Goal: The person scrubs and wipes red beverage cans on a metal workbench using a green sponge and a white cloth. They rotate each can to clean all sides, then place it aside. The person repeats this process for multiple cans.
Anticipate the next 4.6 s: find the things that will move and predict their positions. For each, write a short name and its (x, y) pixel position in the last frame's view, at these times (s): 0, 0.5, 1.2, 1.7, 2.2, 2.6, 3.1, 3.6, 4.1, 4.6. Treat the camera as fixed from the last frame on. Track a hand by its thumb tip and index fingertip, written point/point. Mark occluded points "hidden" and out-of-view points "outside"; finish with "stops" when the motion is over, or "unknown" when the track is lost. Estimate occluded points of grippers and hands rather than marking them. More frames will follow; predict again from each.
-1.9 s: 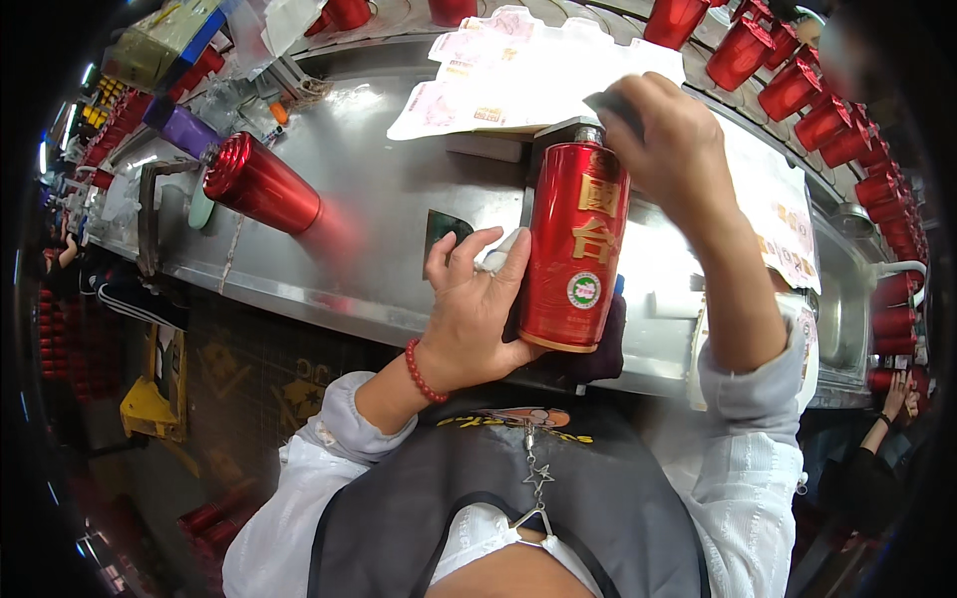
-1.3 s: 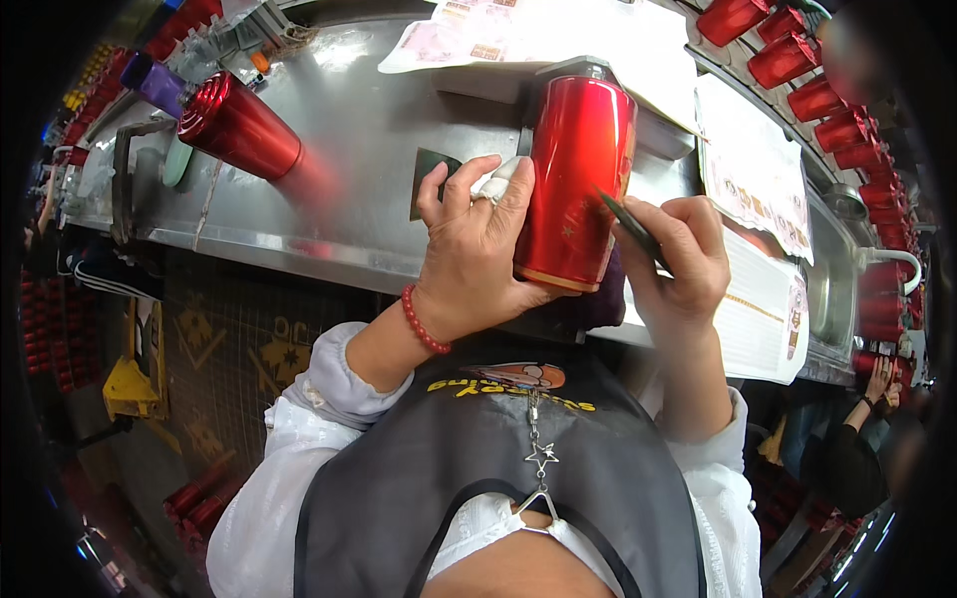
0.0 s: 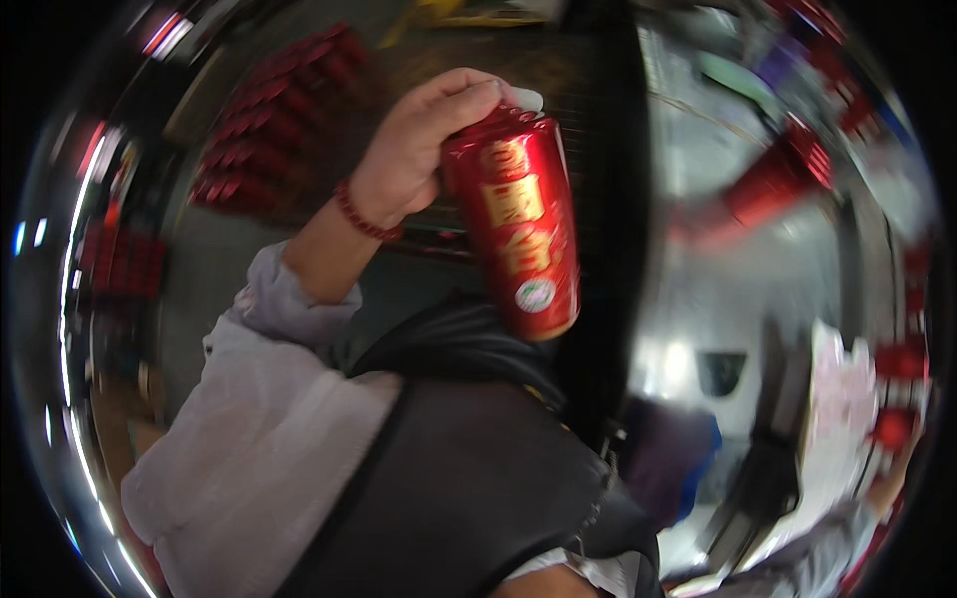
red bottle with large gold characters: (517, 224) (326, 132) (322, 108) hidden hidden hidden hidden hidden hidden hidden
glossy red bottle: (894, 429) hidden hidden (726, 496) (713, 447) (721, 429) (731, 446) (735, 445) (737, 447) (736, 453)
thin gold strip: hidden hidden hidden hidden outside outside outside outside (620, 586) (661, 536)
left hand: (467, 96)/(495, 101) (298, 104)/(294, 113) (309, 74)/(287, 80) (771, 416)/(802, 417) (772, 455)/(762, 461) (774, 440)/(761, 451) (779, 454)/(773, 449) (787, 446)/(762, 473) (750, 449)/(776, 416) (662, 449)/(740, 420)
right hand: (910, 379)/(917, 377) (706, 378)/(721, 363) (687, 410)/(713, 395) (805, 563)/(822, 535) (784, 502)/(776, 470) (789, 485)/(780, 462) (756, 516)/(774, 501) (593, 594)/(611, 589) (606, 589)/(608, 594) (638, 540)/(645, 546)

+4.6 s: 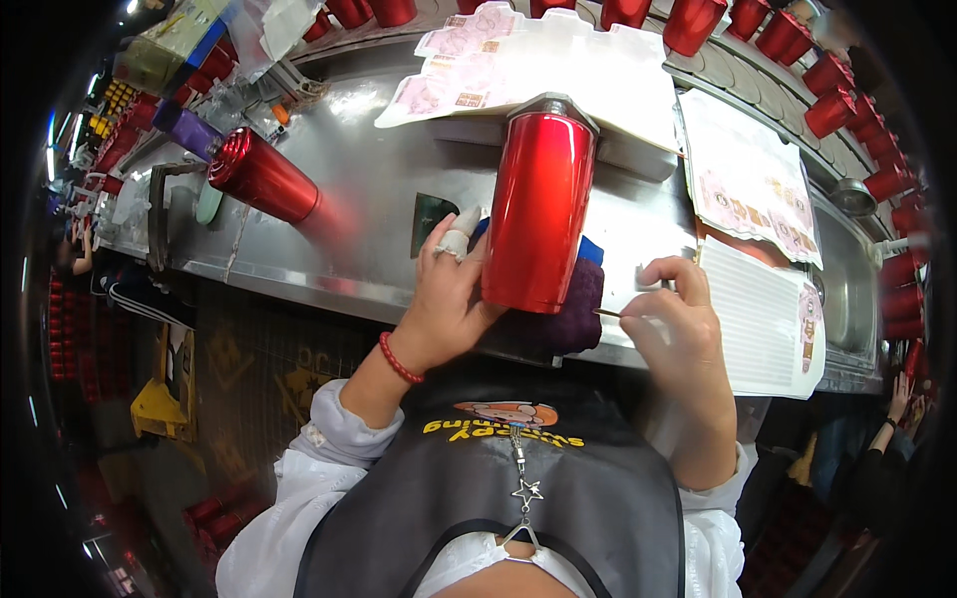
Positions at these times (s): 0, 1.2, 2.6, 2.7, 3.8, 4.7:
thin gold strip: (609, 312) (531, 306) (557, 309) (558, 309) (558, 312) (566, 309)
left hand: (522, 306)/(492, 216) (518, 294)/(489, 261) (493, 323)/(513, 335) (496, 321)/(516, 334) (495, 315)/(518, 331) (507, 317)/(526, 328)
right hand: (627, 324)/(634, 317) (560, 311)/(575, 307) (585, 316)/(604, 312) (584, 315)/(604, 312) (599, 335)/(622, 329) (591, 313)/(610, 313)

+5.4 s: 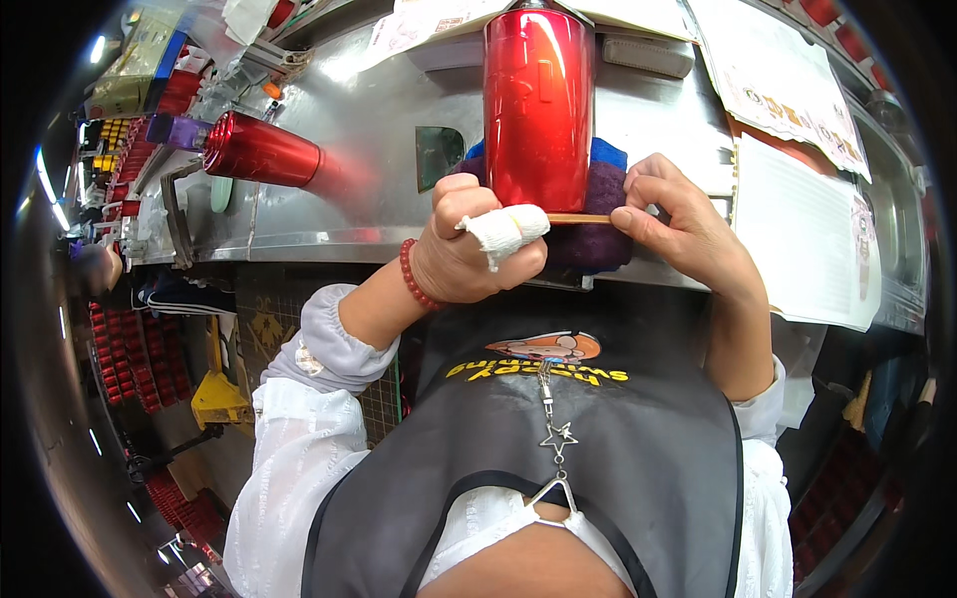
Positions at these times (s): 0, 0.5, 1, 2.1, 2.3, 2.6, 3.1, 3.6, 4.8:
glossy red bottle: (538, 112) (542, 112) (543, 115) (544, 112) (543, 115) (550, 111) (568, 110) (567, 113) (560, 113)
thin gold strip: (577, 218) (582, 218) (591, 219) (549, 217) (542, 217) (550, 213) (569, 214) (589, 217) (578, 220)
left hand: (517, 237)/(540, 246) (523, 240)/(546, 250) (528, 241)/(552, 252) (562, 227)/(598, 191) (541, 215)/(506, 130) (544, 219)/(493, 140) (565, 221)/(513, 139) (584, 218)/(508, 114) (573, 207)/(499, 113)

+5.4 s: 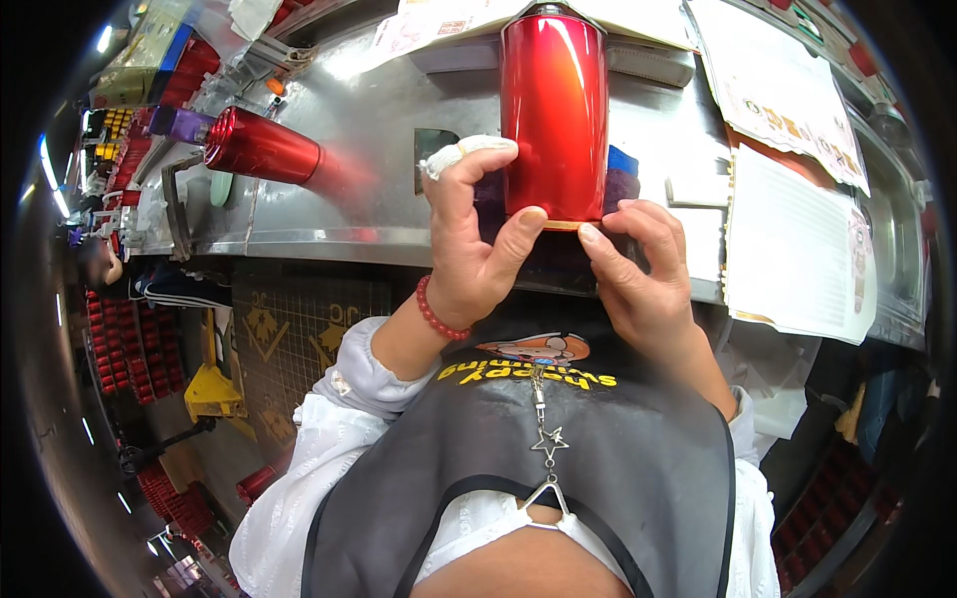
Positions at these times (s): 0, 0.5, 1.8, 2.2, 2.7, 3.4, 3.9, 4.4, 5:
glossy red bottle: (555, 121) (552, 121) (555, 121) (553, 119) (556, 115) (551, 119) (556, 116) (549, 120) (579, 128)
dark green scraper: hidden hidden hidden (692, 220) (586, 244) (576, 250) (591, 246) (604, 242) hidden
thin gold strip: (562, 226) (565, 227) (561, 224) (552, 222) (540, 220) (543, 224) (565, 223) (543, 224) (565, 241)
left hand: (543, 215)/(506, 156) (553, 214)/(514, 148) (514, 251)/(518, 237) (555, 240)/(582, 245) (526, 231)/(539, 177) (540, 213)/(512, 135) (562, 213)/(549, 135) (558, 231)/(510, 131) (552, 267)/(527, 147)
right hand: (607, 264)/(580, 230) (602, 267)/(575, 230) (616, 245)/(596, 209) (668, 220)/(691, 161) (599, 247)/(593, 226) (594, 262)/(586, 247) (607, 260)/(598, 247) (619, 260)/(607, 243) outside

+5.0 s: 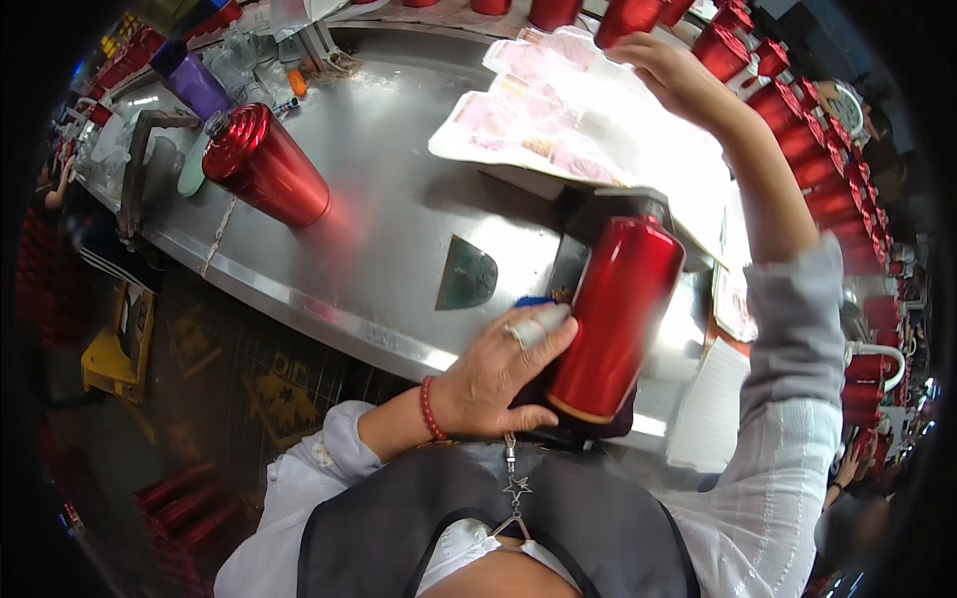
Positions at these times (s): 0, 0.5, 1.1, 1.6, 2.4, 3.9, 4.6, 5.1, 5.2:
glossy red bottle: (618, 315) (618, 320) (614, 318) (602, 322) (609, 300) (602, 309) stops
gold-printed decal label: hidden (561, 59) (594, 23) (649, 119) (728, 384) (616, 331) (615, 323) (619, 326) (623, 332)
left hand: (557, 424)/(574, 323) (544, 401)/(575, 337) (539, 404)/(572, 322) (538, 410)/(550, 309) (582, 400)/(595, 286) (598, 364)/(615, 270) (590, 375)/(620, 280) (594, 379)/(632, 291) (594, 378)/(632, 292)
right hand: (635, 67)/(607, 51) (531, 43)/(542, 36) (617, 7)/(623, 17) (653, 94)/(657, 89) (771, 390)/(792, 388) (620, 355)/(649, 286) (608, 365)/(639, 300) (609, 369)/(642, 300) unknown

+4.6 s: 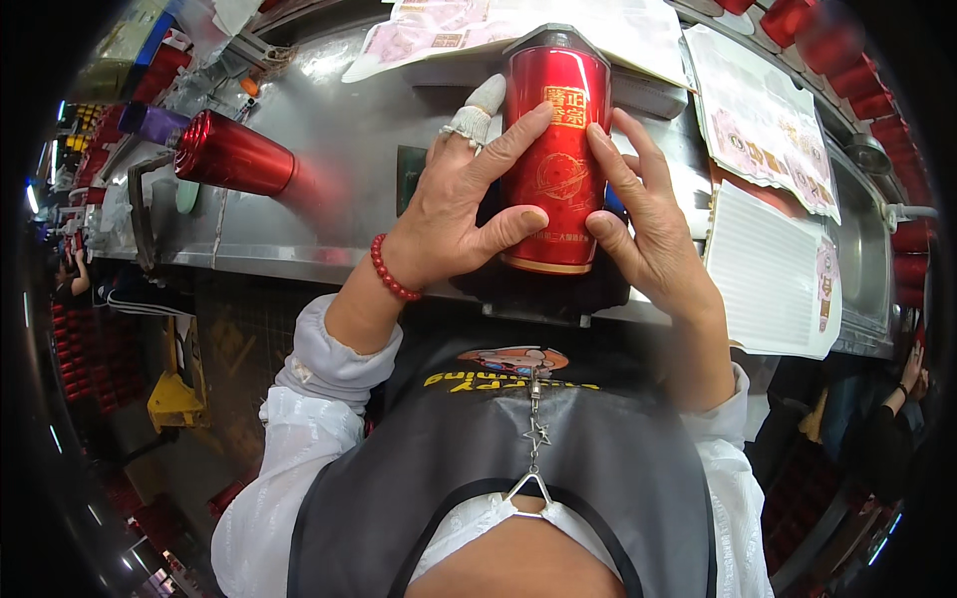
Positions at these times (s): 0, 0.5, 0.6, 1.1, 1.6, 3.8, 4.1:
dark green scraper: hidden hidden hidden hidden (630, 291) (588, 303) (613, 244)

